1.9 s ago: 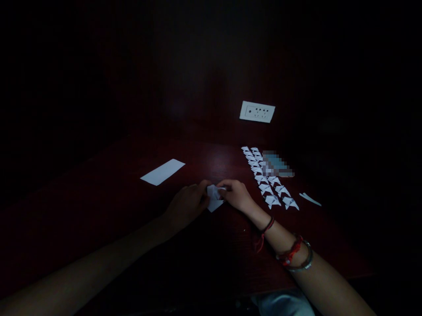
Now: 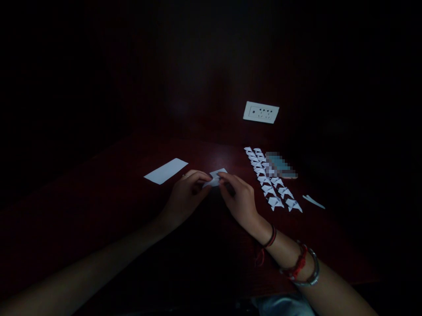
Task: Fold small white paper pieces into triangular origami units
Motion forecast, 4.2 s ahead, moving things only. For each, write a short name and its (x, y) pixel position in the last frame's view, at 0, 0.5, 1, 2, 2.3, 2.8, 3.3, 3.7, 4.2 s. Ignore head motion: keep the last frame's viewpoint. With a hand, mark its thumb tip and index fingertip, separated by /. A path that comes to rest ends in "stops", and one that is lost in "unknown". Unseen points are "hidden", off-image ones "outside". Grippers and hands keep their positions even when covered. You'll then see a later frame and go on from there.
small folded white paper piece: (216, 178) (216, 180) (214, 189) (212, 197) (213, 201) (215, 197) (212, 202) stops
left hand: (210, 185)/(212, 182) (209, 186)/(214, 184) (209, 186)/(212, 187) (208, 198)/(212, 183) (211, 194)/(213, 193) (211, 197)/(215, 186) (208, 201)/(212, 189) (203, 209)/(213, 203) (199, 217)/(214, 205)
right hand: (224, 185)/(217, 174) (221, 185)/(213, 180) (219, 187)/(214, 189) (218, 192)/(219, 183) (220, 196)/(218, 186) (219, 197)/(219, 186) (218, 201)/(214, 201) (221, 210)/(213, 206) (221, 209)/(214, 207)

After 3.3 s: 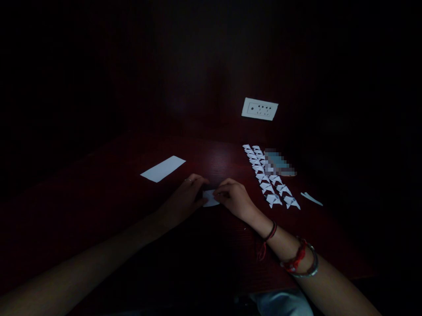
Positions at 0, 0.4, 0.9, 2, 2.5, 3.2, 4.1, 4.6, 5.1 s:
left hand: (206, 197)/(210, 186) (201, 205)/(212, 199) (197, 213)/(213, 201) (196, 210)/(213, 199) (199, 208)/(215, 197) (200, 211)/(218, 201) (202, 210)/(216, 206) (201, 211)/(218, 205) (202, 212)/(218, 203)
right hand: (217, 197)/(213, 197) (219, 206)/(212, 202) (220, 205)/(213, 203) (220, 202)/(216, 203) (220, 200)/(220, 201) (223, 199)/(221, 202) (224, 198)/(221, 202) (222, 194)/(220, 197) (223, 195)/(220, 193)

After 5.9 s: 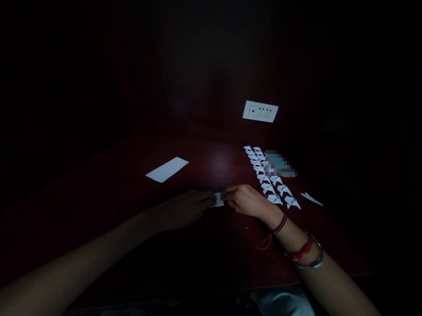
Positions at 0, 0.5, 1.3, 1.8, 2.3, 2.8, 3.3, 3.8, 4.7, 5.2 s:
right hand: (230, 201)/(221, 203) (223, 199)/(220, 197) (222, 198)/(220, 197) (224, 195)/(221, 198) (224, 199)/(221, 197) (222, 200)/(218, 199) (223, 206)/(217, 212) (222, 206)/(214, 206) (221, 208)/(220, 211) (222, 206)/(224, 208)

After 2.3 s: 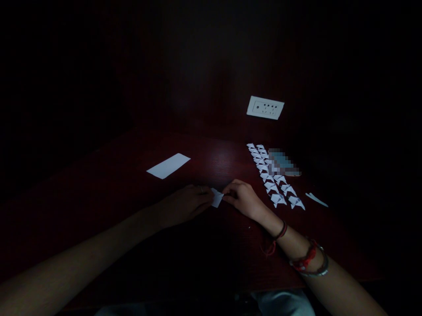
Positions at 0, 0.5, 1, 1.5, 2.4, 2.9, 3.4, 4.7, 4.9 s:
left hand: (211, 204)/(217, 202) (208, 207)/(218, 205) (205, 207)/(218, 204) (204, 209)/(220, 203) (202, 207)/(218, 201) (199, 206)/(218, 201) (204, 193)/(214, 191) (206, 206)/(221, 199) (207, 206)/(222, 199)
right hand: (226, 198)/(223, 196) (223, 199)/(220, 197) (225, 205)/(219, 211) (224, 205)/(216, 205) (223, 207)/(221, 210) (223, 205)/(226, 208) (222, 208)/(218, 203) (226, 193)/(226, 196) (226, 192)/(227, 194)

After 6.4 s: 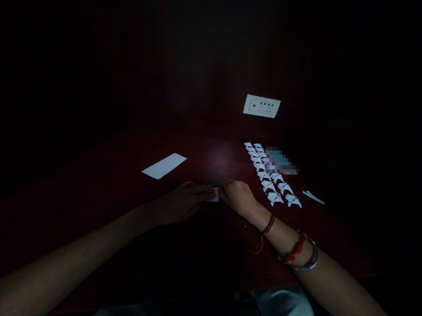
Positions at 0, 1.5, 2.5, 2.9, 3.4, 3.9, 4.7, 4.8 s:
left hand: (197, 203)/(218, 197) (196, 206)/(212, 199) (190, 209)/(210, 207) (194, 209)/(211, 207) (194, 208)/(212, 205) (195, 207)/(211, 204) (190, 206)/(212, 203) (189, 206)/(211, 204)
right hand: (222, 189)/(223, 192) (217, 201)/(216, 199) (217, 201)/(216, 200) (216, 196)/(214, 200) (216, 200)/(211, 195) (216, 204)/(210, 204) (216, 206)/(213, 209) (217, 207)/(215, 211)

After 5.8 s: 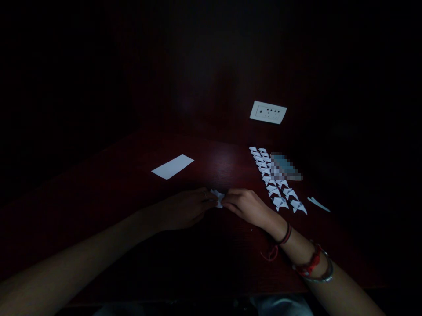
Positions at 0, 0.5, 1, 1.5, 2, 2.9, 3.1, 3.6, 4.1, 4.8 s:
left hand: (205, 211)/(223, 206) (207, 212)/(224, 208) (210, 214)/(222, 207) (210, 213)/(223, 206) (208, 213)/(222, 207) (204, 213)/(222, 205) (203, 213)/(222, 206) (200, 219)/(220, 212) (197, 209)/(215, 209) (202, 209)/(217, 210)

